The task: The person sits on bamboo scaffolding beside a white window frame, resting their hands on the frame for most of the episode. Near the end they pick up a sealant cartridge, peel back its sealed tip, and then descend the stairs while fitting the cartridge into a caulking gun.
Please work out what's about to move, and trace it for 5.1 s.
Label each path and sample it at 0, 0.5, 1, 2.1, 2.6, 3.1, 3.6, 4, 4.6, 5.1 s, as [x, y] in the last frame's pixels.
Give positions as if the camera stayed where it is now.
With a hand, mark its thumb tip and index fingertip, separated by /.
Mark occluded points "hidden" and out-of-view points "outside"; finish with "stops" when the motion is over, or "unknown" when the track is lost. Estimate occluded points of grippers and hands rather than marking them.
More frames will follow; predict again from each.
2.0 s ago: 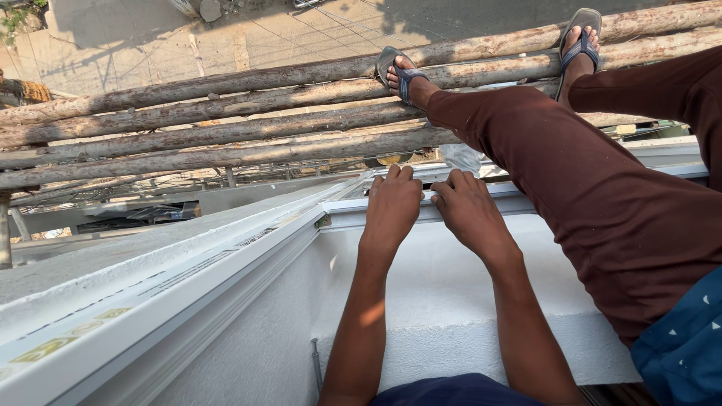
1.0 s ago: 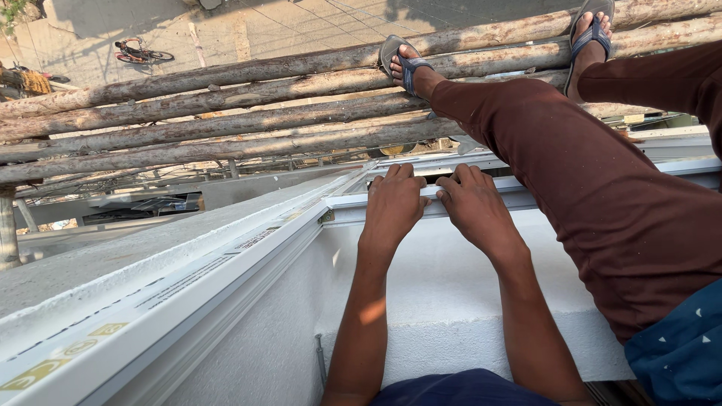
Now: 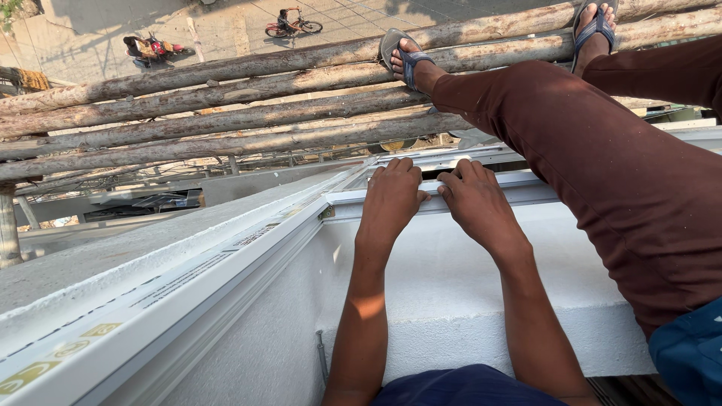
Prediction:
right hand: [440, 192]/[443, 179] [437, 195]/[441, 181] [444, 206]/[446, 192] [438, 211]/[451, 201] [436, 213]/[449, 204] [440, 211]/[452, 200] [441, 209]/[453, 200] stops

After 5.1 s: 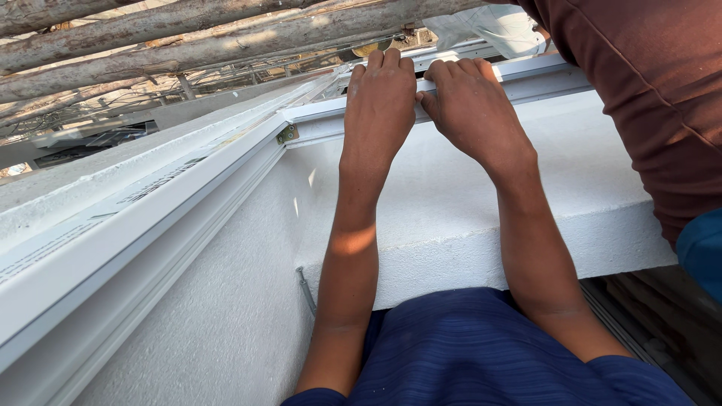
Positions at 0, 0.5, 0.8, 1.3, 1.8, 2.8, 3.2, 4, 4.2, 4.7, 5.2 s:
left hand: [401, 93]/[402, 73] [408, 92]/[411, 77] [416, 89]/[416, 75] [417, 98]/[414, 78] [416, 96]/[412, 80] [425, 44]/[436, 38] [441, 40]/[436, 31] [433, 55]/[430, 52] [432, 59]/[422, 63] [405, 73]/[400, 70] [404, 62]/[384, 72]
right hand: [422, 96]/[435, 83] [425, 97]/[438, 81] [427, 101]/[441, 79] [416, 112]/[440, 72] [411, 118]/[437, 76] [418, 106]/[439, 94] [420, 99]/[438, 73] [435, 81]/[439, 74] [434, 82]/[442, 81] [415, 91]/[433, 97] [409, 65]/[427, 66]

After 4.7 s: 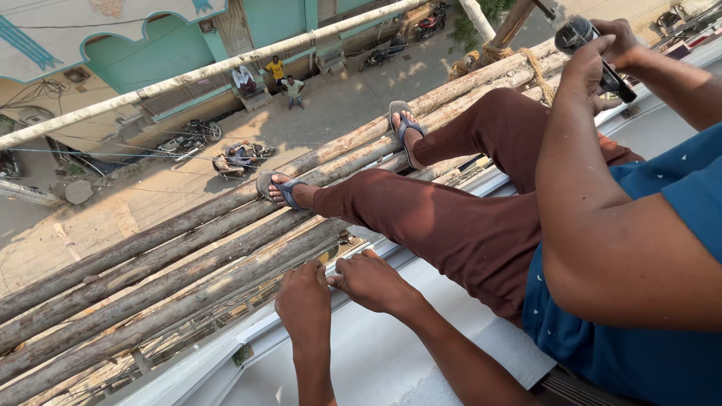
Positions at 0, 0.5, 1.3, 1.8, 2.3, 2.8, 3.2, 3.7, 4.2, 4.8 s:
left hand: [323, 269]/[320, 268] [327, 262]/[315, 273] [320, 258]/[310, 261] [305, 275]/[287, 255] [320, 278]/[287, 271] [329, 275]/[316, 261] [329, 245]/[318, 249] [331, 243]/[319, 251] [327, 256]/[328, 258] [326, 260]/[328, 262]
right hand: [333, 278]/[349, 277] [328, 263]/[342, 259] [267, 252]/[277, 238] [267, 270]/[275, 247] [300, 284]/[306, 256] [304, 285]/[307, 251] [338, 274]/[341, 245] [342, 263]/[341, 245] [333, 278]/[330, 257] [329, 280]/[327, 258]

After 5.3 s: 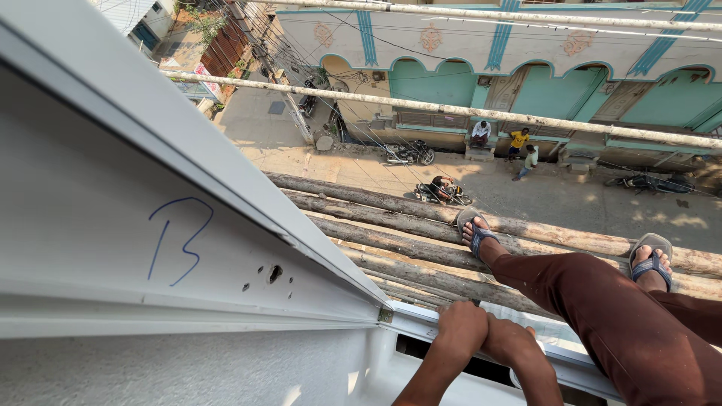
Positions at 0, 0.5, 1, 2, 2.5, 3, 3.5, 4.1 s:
left hand: [476, 323]/[475, 324] [477, 323]/[475, 324] [477, 322]/[475, 324] [475, 330]/[474, 335] [478, 333]/[460, 350] [463, 360]/[450, 352] [457, 362]/[444, 355] [468, 345]/[452, 356]
right hand: [469, 337]/[480, 325] [470, 336]/[482, 325] [469, 338]/[482, 325] [471, 347]/[485, 327] [469, 347]/[482, 347] [474, 348]/[484, 352] [470, 352]/[481, 355] [471, 349]/[480, 356]

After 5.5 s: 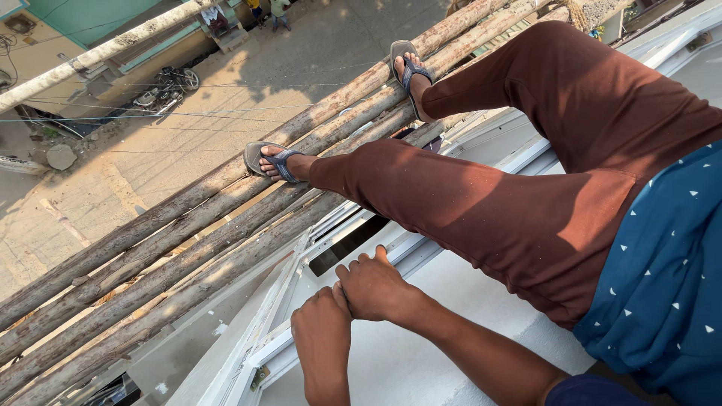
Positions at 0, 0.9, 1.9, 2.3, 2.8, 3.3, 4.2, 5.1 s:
left hand: [339, 284]/[334, 310] [335, 279]/[332, 304] [336, 287]/[333, 314] [337, 286]/[336, 311] [337, 285]/[336, 311] [336, 278]/[339, 302] [338, 275]/[340, 297] [338, 277]/[343, 292]

